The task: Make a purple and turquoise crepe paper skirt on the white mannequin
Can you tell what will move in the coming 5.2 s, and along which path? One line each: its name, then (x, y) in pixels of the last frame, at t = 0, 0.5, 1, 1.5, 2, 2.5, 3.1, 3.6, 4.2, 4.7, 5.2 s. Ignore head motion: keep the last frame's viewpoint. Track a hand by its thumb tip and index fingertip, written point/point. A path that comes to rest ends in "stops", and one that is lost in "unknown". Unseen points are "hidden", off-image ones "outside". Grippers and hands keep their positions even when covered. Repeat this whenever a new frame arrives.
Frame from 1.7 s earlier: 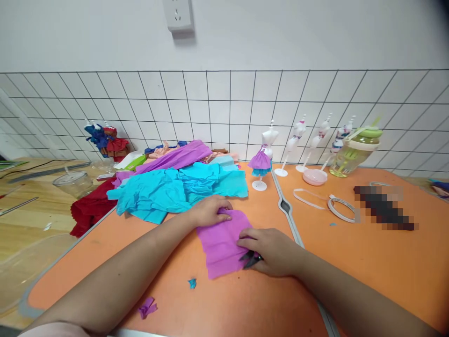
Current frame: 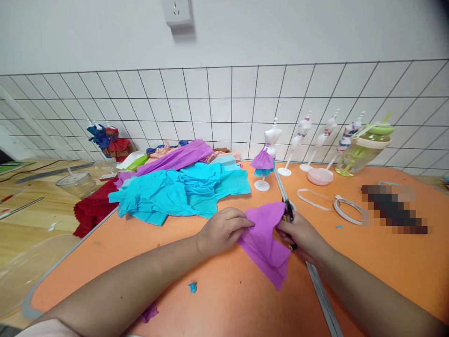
large purple crepe paper sheet: (265, 242) (250, 251) (241, 227) (241, 216) (238, 214) (242, 215) (246, 212) (246, 214) (244, 217) (233, 236) (239, 234)
yellow and green thread snips: (290, 223) (286, 213) (291, 231) (274, 240) (279, 245) (273, 247) (268, 248) (268, 249) (266, 247) (261, 248) (267, 249)
left hand: (244, 228)/(253, 228) (241, 230)/(254, 219) (244, 244)/(241, 217) (249, 246)/(245, 227) (248, 233)/(248, 233) (251, 235)/(251, 234) (246, 226)/(247, 227) (247, 231)/(249, 230) (252, 245)/(256, 243) (235, 199)/(232, 211) (231, 209)/(238, 205)
right hand: (269, 222)/(278, 222) (288, 218)/(281, 209) (278, 218)/(272, 223) (268, 235)/(275, 246) (269, 227)/(268, 244) (264, 226)/(260, 242) (263, 228)/(255, 240) (263, 229)/(254, 241) (260, 226)/(262, 249) (255, 241)/(258, 254) (261, 236)/(267, 253)

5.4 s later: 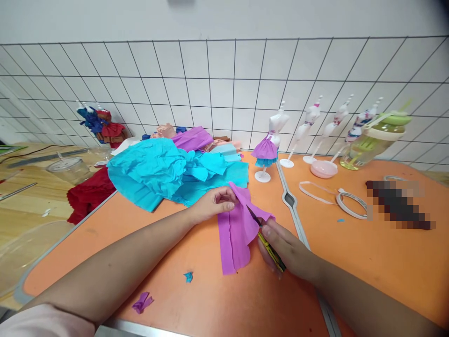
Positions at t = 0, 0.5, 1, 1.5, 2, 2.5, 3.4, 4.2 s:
large purple crepe paper sheet: (239, 225) (240, 228) (244, 228) (243, 216) (237, 234) (236, 236) (239, 240) (243, 245)
yellow and green thread snips: (267, 242) (269, 243) (271, 241) (271, 240) (269, 236) (268, 223) (268, 221) (261, 223)
left hand: (236, 204)/(234, 200) (237, 194)/(236, 189) (223, 180)/(228, 196) (235, 194)/(230, 192) (235, 205)/(239, 199) (238, 219)/(241, 202) (243, 219)/(242, 194) (248, 226)/(248, 204)
right hand: (263, 227)/(267, 251) (265, 227)/(268, 257) (267, 223)/(264, 248) (267, 223)/(269, 252) (262, 222)/(262, 236) (265, 216)/(281, 236) (263, 218)/(279, 239) (260, 220)/(276, 236)

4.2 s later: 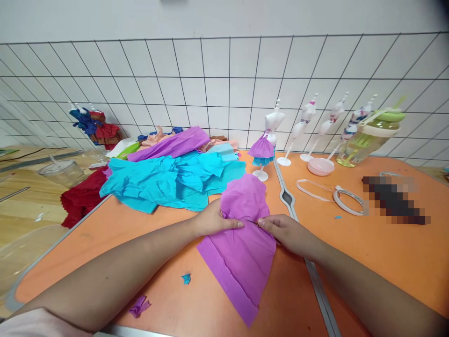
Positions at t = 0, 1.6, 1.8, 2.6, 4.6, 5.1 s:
large purple crepe paper sheet: (241, 245) (246, 253) (245, 261) (245, 260) (253, 262) (259, 255)
left hand: (245, 226)/(245, 204) (246, 224)/(248, 200) (242, 210)/(243, 205) (243, 204)/(238, 218) (245, 218)/(251, 201) (251, 213)/(250, 195)
right hand: (257, 220)/(274, 235) (258, 220)/(258, 227) unknown

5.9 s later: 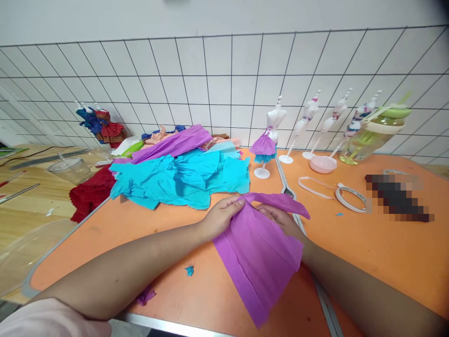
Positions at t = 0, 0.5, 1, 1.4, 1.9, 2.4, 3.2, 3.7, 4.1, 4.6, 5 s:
large purple crepe paper sheet: (258, 255) (255, 254) (255, 259) (241, 264) (214, 260) (207, 172) (214, 174) (218, 174) hidden hidden hidden
small purple crepe paper square: hidden hidden hidden (280, 204) (275, 226) (268, 227) (268, 226) (269, 226) (256, 220) (248, 204) (247, 192)
yellow and green thread snips: (257, 209) (256, 211) (256, 210) (255, 211) (284, 195) (268, 204) (269, 203) (271, 202) (275, 196) (285, 201) (267, 234)
turquoise crepe paper sheet: (180, 179) (180, 179) (180, 179) (180, 179) (180, 179) (174, 166) (177, 173) stops
left hand: (248, 201)/(250, 209) (248, 204)/(247, 215) (253, 208)/(253, 218) (246, 210)/(241, 221) (203, 236)/(205, 229) (207, 177)/(202, 168) (154, 334)/(199, 277) (231, 185)/(223, 187) (233, 178)/(234, 178) (246, 214)/(246, 201) (241, 206)/(240, 206)
right hand: (258, 210)/(255, 221) (258, 210)/(256, 223) (258, 211)/(258, 223) (258, 209)/(261, 226) (276, 209)/(280, 220) (269, 207)/(263, 203) (267, 206)/(264, 204) (267, 204)/(264, 203) (269, 198)/(264, 203) (276, 193)/(275, 203) (260, 214)/(259, 228)

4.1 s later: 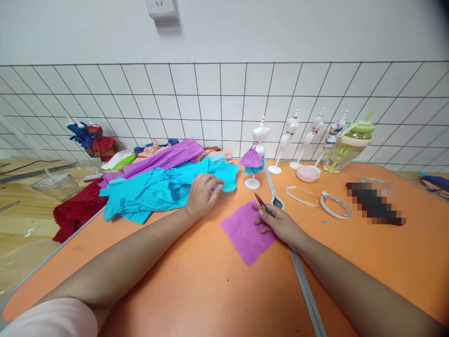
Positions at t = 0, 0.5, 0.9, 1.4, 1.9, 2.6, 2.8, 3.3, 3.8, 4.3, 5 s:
small purple crepe paper square: (248, 231) (240, 215) (239, 203) (240, 205) (242, 210) (251, 204) (244, 208) (230, 198) (234, 199) (229, 200) (236, 202)
yellow and green thread snips: (265, 207) (274, 211) (258, 245) (255, 248) (255, 246) (261, 231) (255, 238) (253, 243) (253, 238) stops
left hand: (224, 191)/(225, 190) (237, 226)/(238, 213) (233, 218)/(232, 217) (233, 218)/(236, 218) (235, 225)/(242, 224) (225, 195)/(242, 226) (227, 197)/(246, 206) (235, 216)/(234, 197) (238, 222)/(239, 200) (233, 210)/(235, 196) (240, 218)/(240, 203)
right hand: (259, 210)/(255, 214) (265, 204)/(265, 214) (251, 226)/(250, 240) (249, 229)/(246, 242) (249, 228)/(246, 241) (260, 214)/(249, 221) (255, 219)/(245, 229) (250, 224)/(242, 236) (250, 224)/(244, 236) (249, 226)/(245, 238) (252, 223)/(245, 238)

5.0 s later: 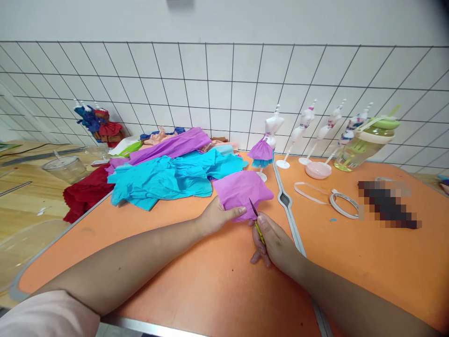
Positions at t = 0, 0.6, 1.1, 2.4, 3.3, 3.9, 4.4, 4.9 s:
small purple crepe paper square: (242, 194) (238, 199) (241, 202) (248, 210) (247, 207) (241, 217) (243, 220) (242, 222)
left hand: (247, 210)/(247, 195) (240, 198)/(241, 187) (242, 202)/(244, 193) (247, 210)/(250, 196) (242, 197)/(249, 194) (242, 197)/(247, 201) (247, 207)/(250, 205) (248, 206)/(246, 207)
right hand: (259, 216)/(251, 230) (257, 217)/(258, 238) (257, 217)/(256, 237) (256, 217)/(255, 233) (254, 216)/(253, 231) (255, 219)/(254, 237) (257, 216)/(258, 234) (255, 217)/(257, 233)

